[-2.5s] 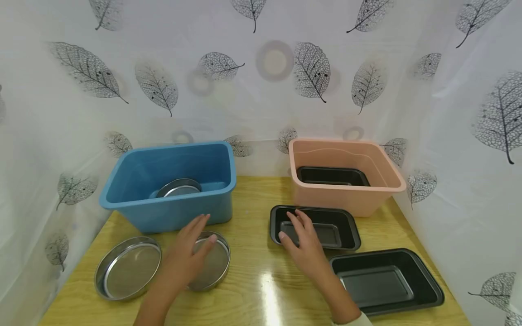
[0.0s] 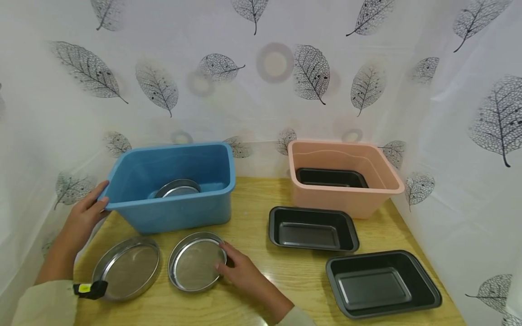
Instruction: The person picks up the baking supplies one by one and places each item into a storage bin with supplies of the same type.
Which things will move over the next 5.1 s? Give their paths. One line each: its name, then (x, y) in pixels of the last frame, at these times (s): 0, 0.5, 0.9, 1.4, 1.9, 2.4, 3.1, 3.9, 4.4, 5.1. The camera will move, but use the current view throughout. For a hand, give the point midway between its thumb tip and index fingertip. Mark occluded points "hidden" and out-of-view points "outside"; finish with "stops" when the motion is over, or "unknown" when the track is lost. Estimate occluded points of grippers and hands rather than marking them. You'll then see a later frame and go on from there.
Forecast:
round metal sieve: (197, 263) (195, 266) (198, 264) (205, 264) (207, 262) (204, 254) (199, 227) (186, 183) (178, 168) (166, 167)
right hand: (216, 253) (215, 257) (218, 256) (225, 251) (226, 248) (227, 241) (227, 216) (215, 171) (203, 155) (185, 153)

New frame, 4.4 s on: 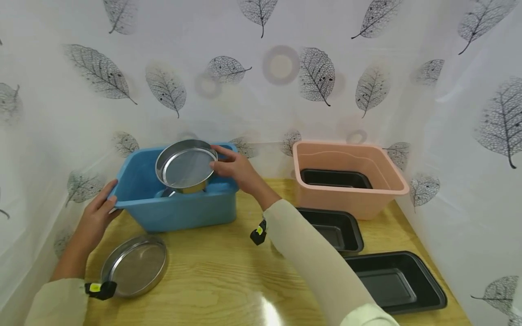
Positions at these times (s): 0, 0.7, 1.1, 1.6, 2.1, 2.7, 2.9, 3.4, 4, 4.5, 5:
round metal sieve: (187, 167) (174, 167) (169, 168) (172, 169) (173, 173) (180, 179) (184, 182) (185, 183) (189, 186) stops
right hand: (210, 155) (193, 152) (186, 154) (186, 156) (185, 159) (189, 167) (190, 169) (188, 169) (184, 164) (187, 159) (194, 168)

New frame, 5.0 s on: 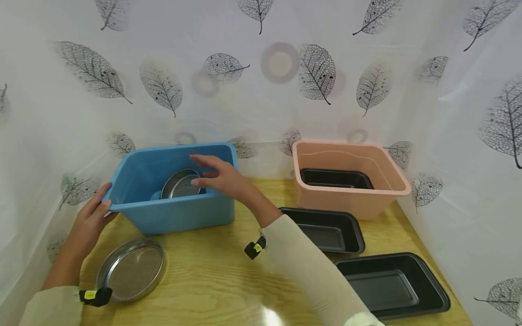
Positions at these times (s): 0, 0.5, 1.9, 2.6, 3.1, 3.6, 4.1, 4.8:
round metal sieve: (130, 271) (130, 271) (131, 271) (139, 273) (153, 268) (160, 264) (167, 257) (159, 249)
right hand: (190, 169) (189, 210) (150, 259) (156, 254) (169, 249) (179, 247) (189, 241) (188, 228)

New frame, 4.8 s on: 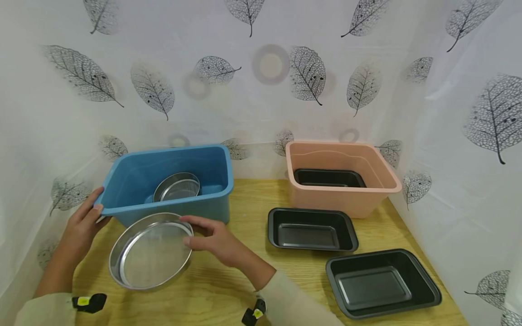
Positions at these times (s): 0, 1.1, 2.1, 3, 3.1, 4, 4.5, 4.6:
round metal sieve: (152, 252) (153, 193) (168, 160) (175, 180) (176, 181) (171, 185) stops
right hand: (181, 230) (178, 174) (184, 147) (180, 165) (180, 166) (180, 166) (178, 162) (180, 162)

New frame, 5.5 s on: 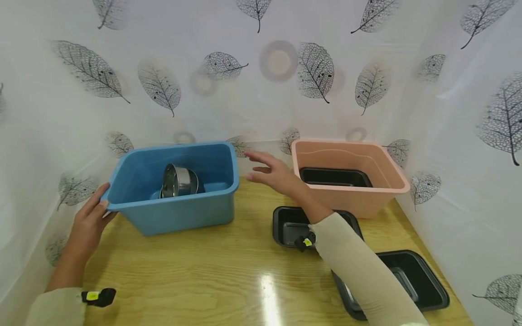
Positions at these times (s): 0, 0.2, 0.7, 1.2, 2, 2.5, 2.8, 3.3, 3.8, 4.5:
black rectangular loaf pan: (303, 228) (303, 228) (303, 228) (303, 228) (303, 228) (303, 228) (303, 228) (303, 228) (325, 231) (324, 231)
left hand: (108, 193) (109, 193) (103, 193) (95, 186) (185, 193) (224, 212) (242, 215) (266, 218) (278, 218) (279, 219)
right hand: (244, 163) (261, 164) (310, 167) (359, 165) (405, 170) (405, 176) stops

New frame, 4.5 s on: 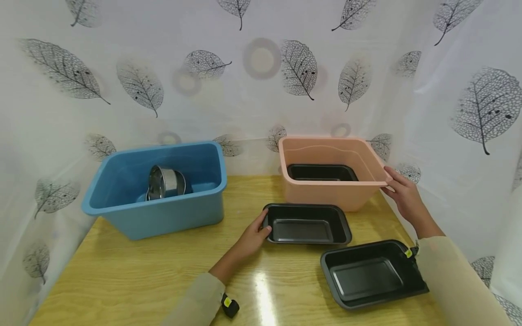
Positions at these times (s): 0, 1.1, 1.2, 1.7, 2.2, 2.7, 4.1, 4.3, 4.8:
black rectangular loaf pan: (307, 225) (304, 224) (302, 221) (298, 223) (308, 210) (316, 183) (327, 159) (327, 160) (328, 163)
left hand: (268, 216) (263, 215) (261, 212) (256, 210) (260, 196) (265, 171) (295, 144) (298, 146) (302, 146)

